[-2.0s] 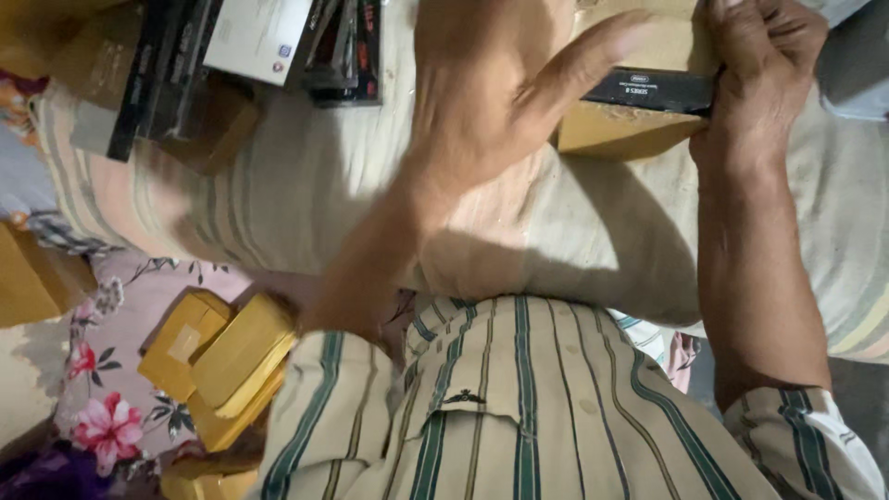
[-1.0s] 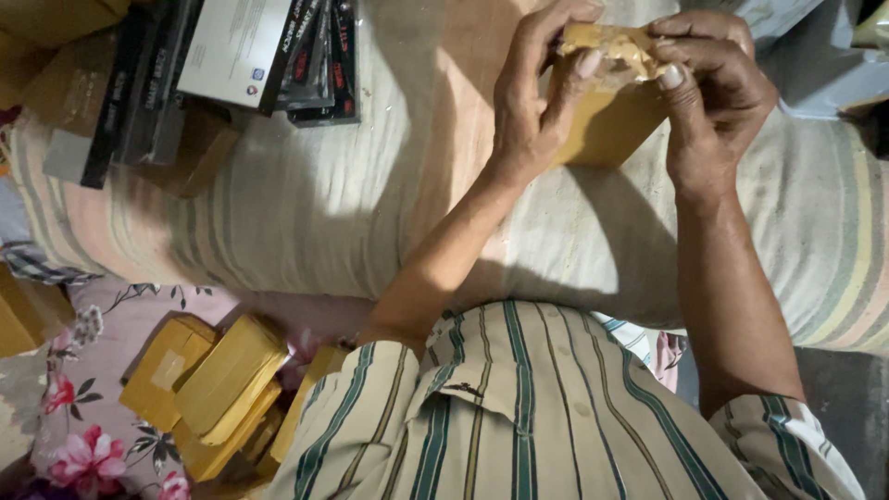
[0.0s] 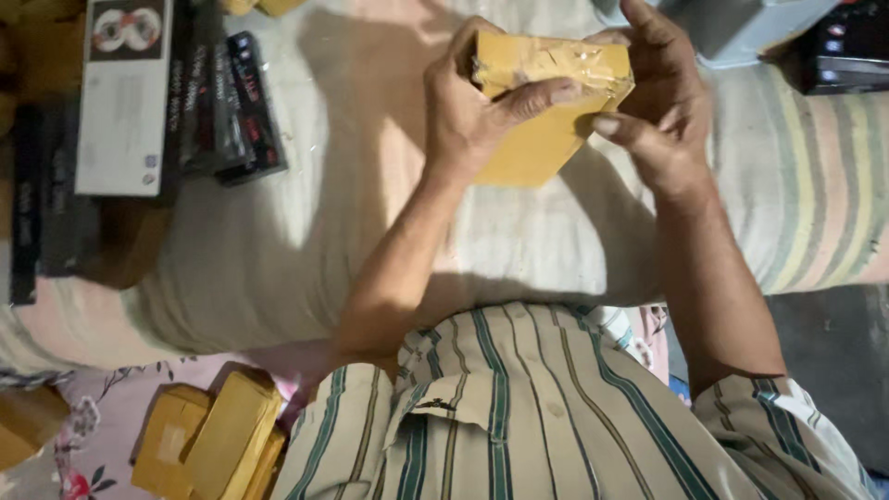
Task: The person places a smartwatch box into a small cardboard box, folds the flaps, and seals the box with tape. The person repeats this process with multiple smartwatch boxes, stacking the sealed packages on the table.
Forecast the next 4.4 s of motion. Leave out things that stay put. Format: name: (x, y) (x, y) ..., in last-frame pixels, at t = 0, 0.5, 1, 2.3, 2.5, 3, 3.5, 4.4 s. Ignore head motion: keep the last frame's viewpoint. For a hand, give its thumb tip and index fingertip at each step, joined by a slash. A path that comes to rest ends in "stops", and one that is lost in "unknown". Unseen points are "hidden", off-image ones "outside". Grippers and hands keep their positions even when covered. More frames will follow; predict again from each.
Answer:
yellow-brown cardboard box: (545, 111) (580, 87) (580, 82) (526, 86) (540, 87) (540, 95) (543, 122) (526, 126)
strip of tan tape: hidden hidden hidden (661, 56) (610, 67) (561, 92) (553, 134) hidden
left hand: (566, 94)/(526, 57) (667, 45)/outside (641, 38)/(622, 6) (522, 78)/(478, 64) (537, 97)/(490, 70) (544, 118)/(500, 87) (543, 160)/(531, 92) (507, 123)/(515, 72)

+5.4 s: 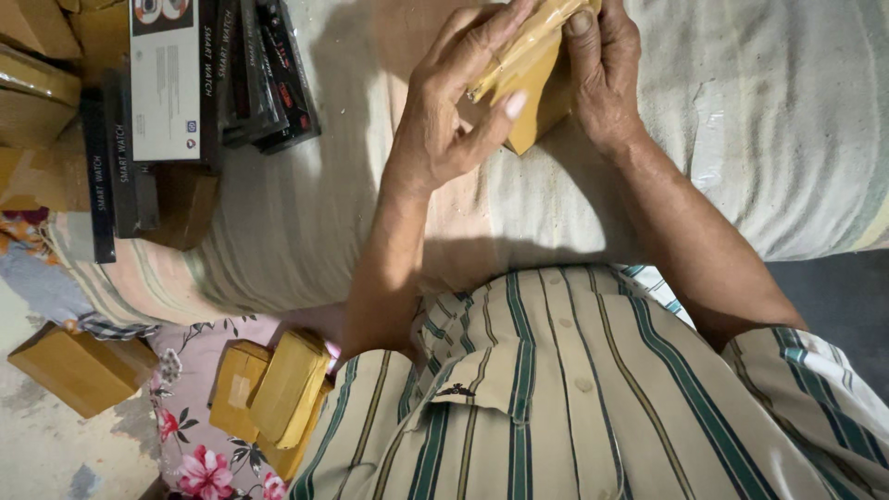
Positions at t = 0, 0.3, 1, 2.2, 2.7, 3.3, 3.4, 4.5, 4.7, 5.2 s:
yellow-brown cardboard box: (535, 72) (532, 77) (499, 95) (530, 106) (526, 115) (522, 123) (529, 118) (521, 122) stops
left hand: (505, 90)/(521, 7) (502, 80)/(516, 13) (437, 78)/(415, 45) (480, 96)/(466, 75) (493, 86)/(469, 80) (489, 82)/(493, 68) (476, 87)/(478, 74) (495, 116)/(476, 72) (466, 135)/(450, 85) (495, 183)/(459, 114)
right hand: (578, 16)/(559, 14) (583, 7)/(556, 4) (495, 37)/outside (498, 112)/(505, 62) (513, 90)/(537, 43) (520, 76)/(529, 64) (536, 69)/(549, 61) (530, 115)/(536, 65) (564, 104)/(573, 49) (566, 147)/(565, 70)

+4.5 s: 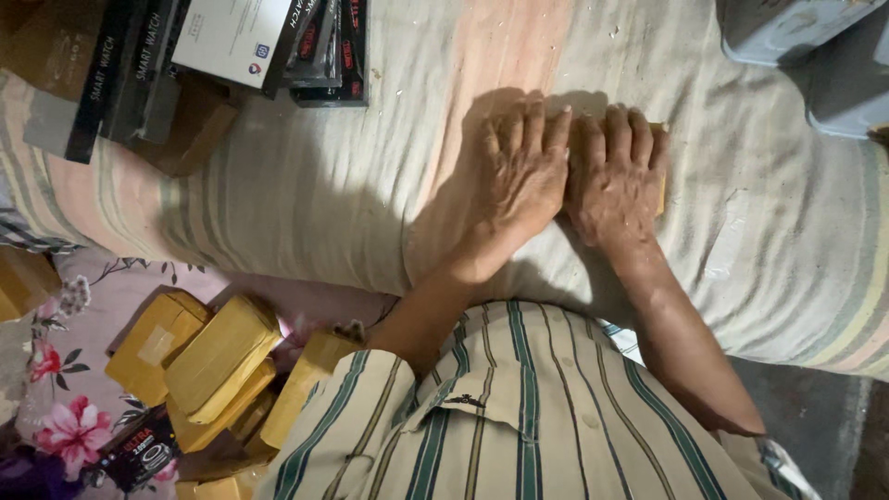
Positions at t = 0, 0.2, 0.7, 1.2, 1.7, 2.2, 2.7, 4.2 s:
yellow-brown cardboard box: (578, 167) (573, 164) (586, 166) (600, 158) (582, 180) (586, 180) (590, 194) (585, 188)
left hand: (557, 153)/(554, 107) (525, 161)/(527, 109) (540, 216)/(532, 140) (558, 184)/(552, 129) (553, 155)/(556, 110) (539, 148)/(535, 101) (569, 189)/(528, 126) (562, 156)/(553, 130)
right hand: (586, 163)/(608, 121) (619, 164)/(644, 120) (619, 205)/(643, 136) (625, 194)/(659, 139) (601, 166)/(629, 122) (610, 164)/(643, 118) (615, 189)/(682, 148) (613, 169)/(636, 147)

